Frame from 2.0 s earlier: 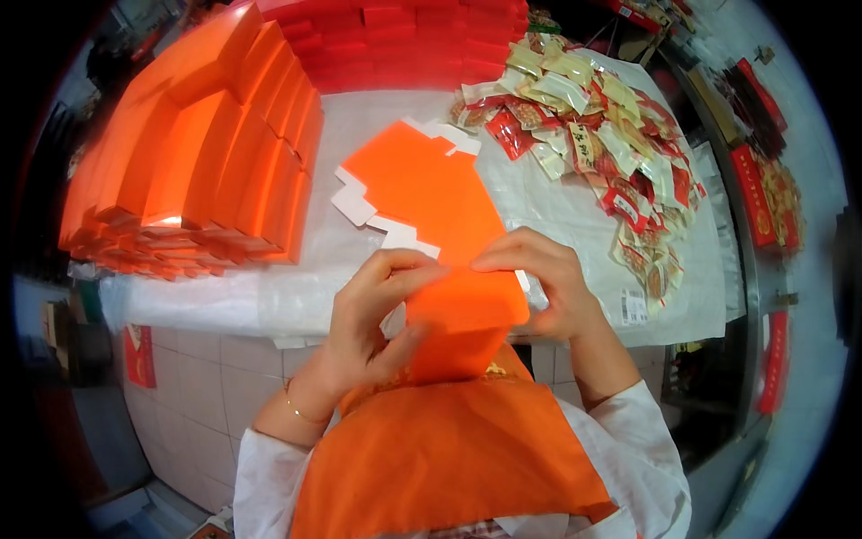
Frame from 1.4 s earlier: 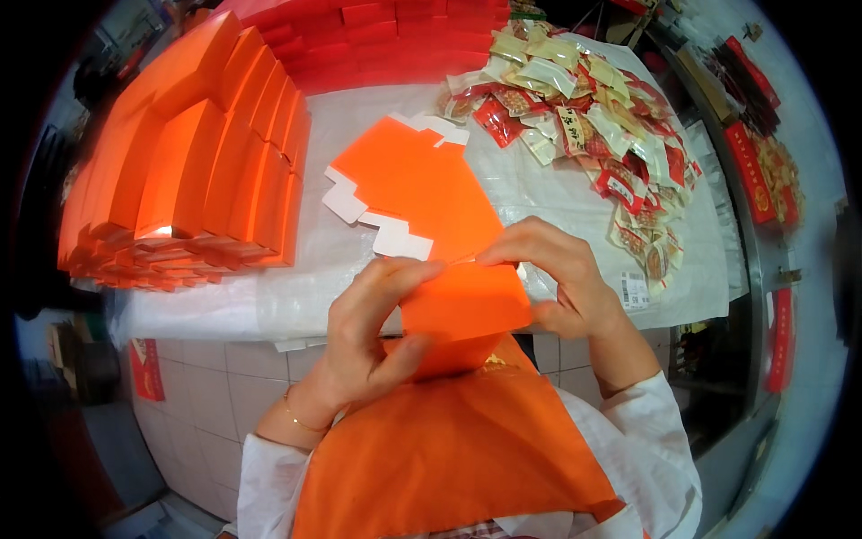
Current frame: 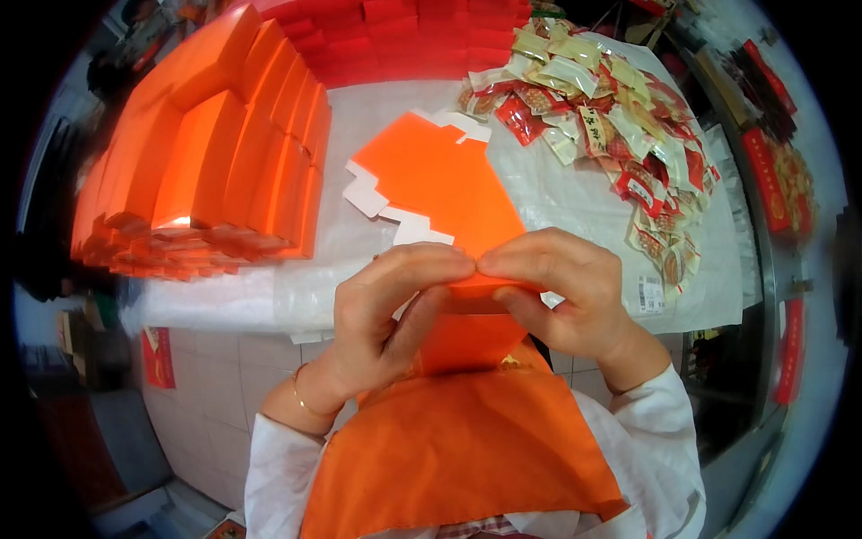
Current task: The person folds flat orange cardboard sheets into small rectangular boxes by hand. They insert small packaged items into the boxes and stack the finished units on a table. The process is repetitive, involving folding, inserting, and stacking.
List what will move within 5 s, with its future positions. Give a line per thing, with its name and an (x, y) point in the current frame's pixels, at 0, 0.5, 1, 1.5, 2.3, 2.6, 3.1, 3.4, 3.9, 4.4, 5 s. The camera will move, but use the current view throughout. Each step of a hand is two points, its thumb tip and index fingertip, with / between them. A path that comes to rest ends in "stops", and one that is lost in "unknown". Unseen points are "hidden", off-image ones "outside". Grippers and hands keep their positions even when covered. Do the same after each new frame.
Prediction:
orange cardboard box: (474, 313) (474, 309) (466, 307) (473, 303) (424, 203) (429, 206) (466, 237) (454, 238) (423, 219) (459, 223) (490, 239)
red snack packet: (644, 193) (644, 193) (644, 193) (644, 193) (644, 193) (644, 193) (644, 193) (644, 193) (632, 181) (612, 200) (465, 221)
left hand: (426, 294)/(461, 267) (451, 322)/(453, 235) (458, 305)/(460, 237) (436, 291)/(451, 259) (388, 223)/(414, 205) (399, 219)/(429, 205) (447, 272)/(428, 221) (447, 270)/(430, 225) (410, 241)/(396, 219) (453, 258)/(429, 218) (483, 269)/(455, 218)
right hand: (508, 287)/(491, 263) (526, 285)/(489, 260) (522, 295)/(477, 267) (516, 291)/(481, 265) (486, 244)/(510, 185) (488, 247)/(519, 182) (494, 254)/(495, 194) (467, 242)/(480, 206) (631, 180)/(641, 165) (612, 217)/(624, 196) (536, 226)/(518, 201)

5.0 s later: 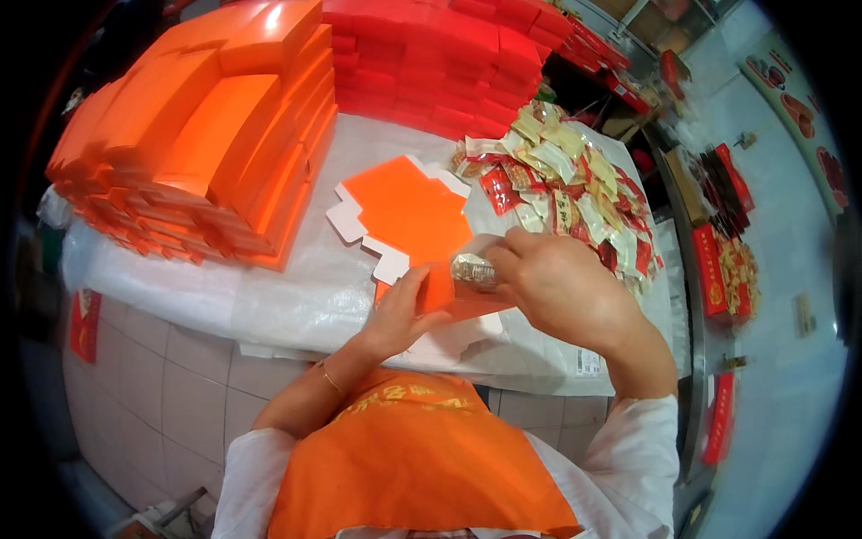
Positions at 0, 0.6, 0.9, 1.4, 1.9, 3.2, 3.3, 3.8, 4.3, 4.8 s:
orange cardboard box: (458, 292) (458, 282) (456, 286) (438, 276) (440, 287) (450, 281) (449, 281) (454, 279) (460, 287) (455, 288)
left hand: (447, 317)/(431, 267) (439, 303)/(425, 247) (427, 292)/(432, 257) (405, 279)/(414, 255) (410, 303)/(424, 267) (420, 298)/(448, 274) (419, 297)/(449, 274) (426, 290)/(454, 274) (436, 311)/(459, 282) (432, 319)/(447, 301)
right hand: (515, 286)/(504, 263) (522, 249)/(534, 219) (478, 261)/(468, 244) (475, 269)/(455, 260) (471, 305)/(461, 264) (490, 292)/(465, 269) (489, 293)/(464, 270) (481, 293)/(468, 269) (479, 296)/(466, 275) (479, 302)/(470, 276)

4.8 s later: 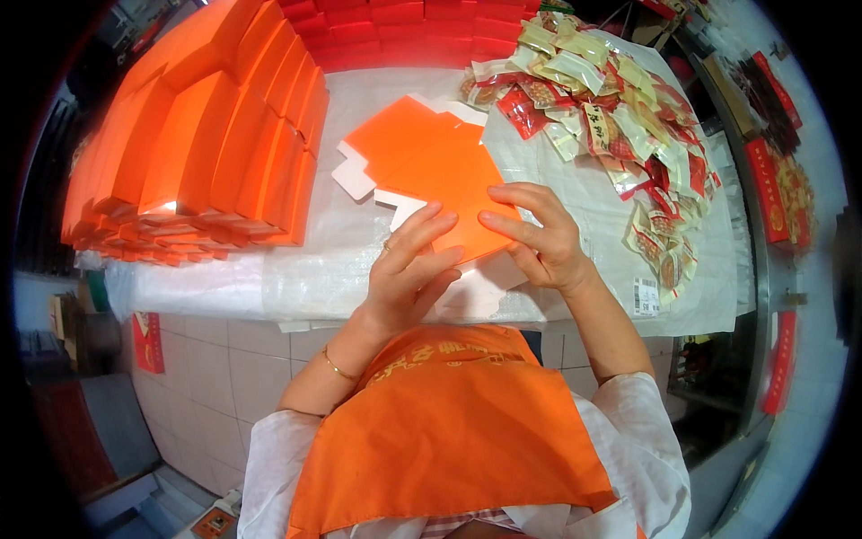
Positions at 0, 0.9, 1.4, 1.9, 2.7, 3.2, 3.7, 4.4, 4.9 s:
orange cardboard box: (471, 232) (338, 166) (175, 141) (171, 125) (175, 128) (178, 126) (167, 136) (147, 121) (147, 121)
pile of flat orange box blanks: (397, 137) (397, 137) (397, 137) (397, 137) (397, 137) (397, 137) (397, 137) (397, 137) (435, 197)
left hand: (453, 270)/(461, 250) (366, 259)/(307, 205) (170, 215)/(136, 197) (230, 189)/(158, 195) (222, 170)/(163, 178) (222, 160)/(165, 170) (204, 213)/(155, 204) (315, 227)/(301, 200) (374, 142)/(354, 126)
right hand: (504, 244)/(485, 217) (411, 182)/(420, 121) (223, 128)/(250, 86) (218, 79)/(225, 65) (222, 85)/(228, 79) (221, 99)/(244, 72) (224, 95)/(251, 60) (370, 161)/(372, 122) (470, 217)/(482, 183)

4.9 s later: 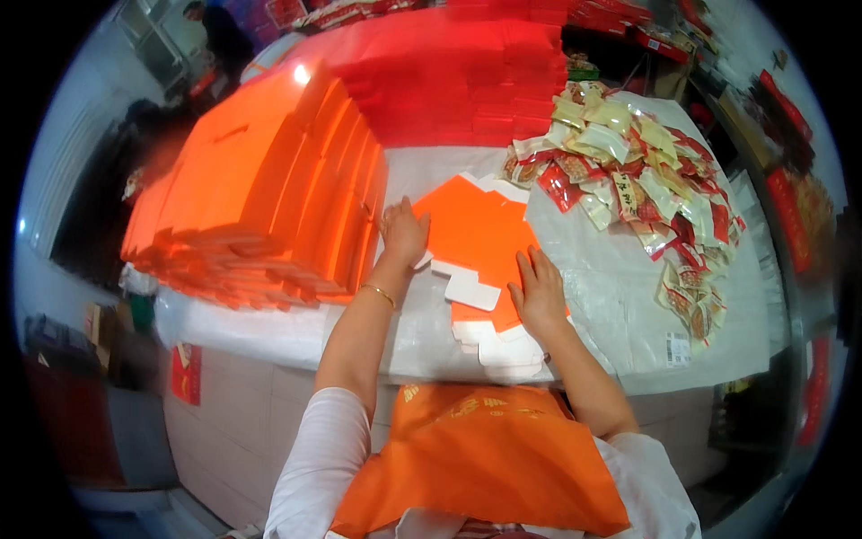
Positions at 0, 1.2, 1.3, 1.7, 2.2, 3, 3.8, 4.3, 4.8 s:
orange cardboard box blank: (482, 240) (515, 269) (516, 273) (504, 282) (499, 254) (496, 333) (501, 358) (487, 348) (490, 312)
left hand: (425, 218)/(406, 202) (487, 237)/(490, 231) (489, 245)/(490, 234) (469, 243)/(472, 233) (456, 220)/(461, 218) (504, 293)/(504, 295) (514, 369)/(509, 319) (493, 375)/(489, 325) (491, 355)/(458, 307)
right hand: (513, 287)/(523, 255) (571, 232)/(571, 214) (570, 232)/(570, 220) (570, 215)/(570, 206) (558, 259)/(558, 241) (553, 323)/(529, 275) (535, 338)/(517, 329) (517, 294)/(508, 297) (498, 345)/(488, 330)

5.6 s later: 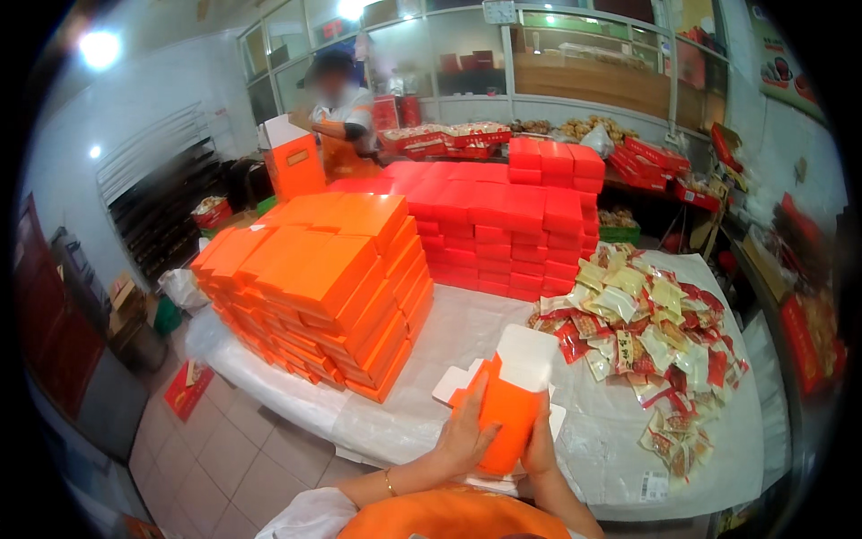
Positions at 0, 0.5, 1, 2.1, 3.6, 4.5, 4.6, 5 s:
orange cardboard box blank: (504, 411) (504, 419) (502, 425) (505, 401) (500, 444) (500, 443) (500, 445) (496, 453)
left hand: (500, 423)/(481, 374) (500, 417)/(468, 369) (502, 423)/(466, 378) (498, 427)/(480, 393) (482, 401)/(491, 404) (492, 399)/(491, 387) (493, 397)/(492, 383) (492, 414)/(498, 403)
right hand: (551, 400)/(529, 378) (528, 423)/(540, 394) (531, 411)/(527, 393) (530, 395)/(525, 382) (544, 404)/(534, 408) (546, 395)/(537, 385) (547, 396)/(538, 386) (536, 416)/(525, 411)

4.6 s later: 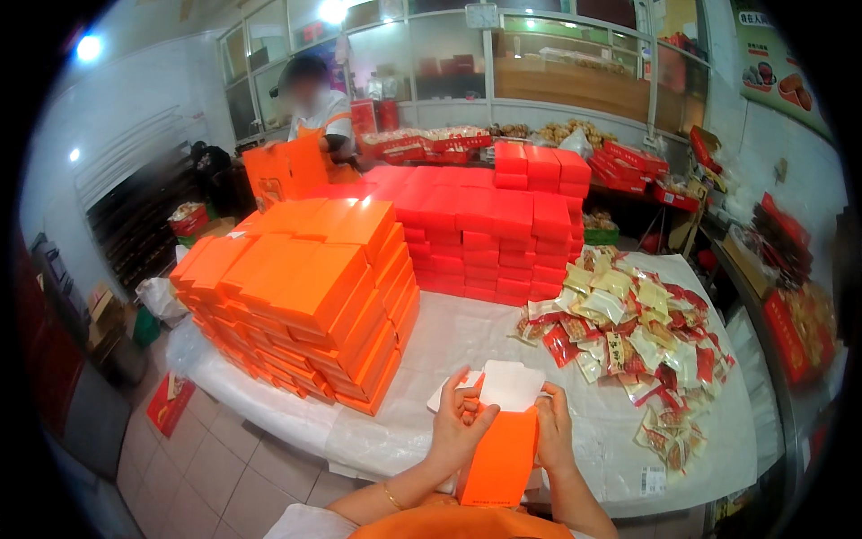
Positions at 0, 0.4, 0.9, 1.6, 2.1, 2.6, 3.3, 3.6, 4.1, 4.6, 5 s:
orange cardboard box blank: (501, 451) (497, 460) (491, 465) (499, 463) (499, 463) (500, 461) (507, 463) (511, 464) (513, 463) (511, 463) (572, 383)
left hand: (492, 405)/(489, 391) (492, 422)/(497, 411) (480, 429)/(488, 419) (491, 426)/(504, 420) (492, 441)/(499, 408) (502, 453)/(482, 392) (503, 460)/(487, 402) (506, 466)/(491, 408) (503, 463)/(492, 403) (504, 461)/(489, 406) (474, 452)/(471, 404)
right hand: (543, 401)/(533, 391) (535, 421)/(523, 417) (519, 431)/(512, 419) (530, 435)/(520, 417) (527, 436)/(519, 420) (505, 437)/(490, 416) (515, 426)/(494, 414) (527, 423)/(498, 407) (527, 433)/(500, 417) (521, 450)/(496, 425) (621, 371)/(625, 341)

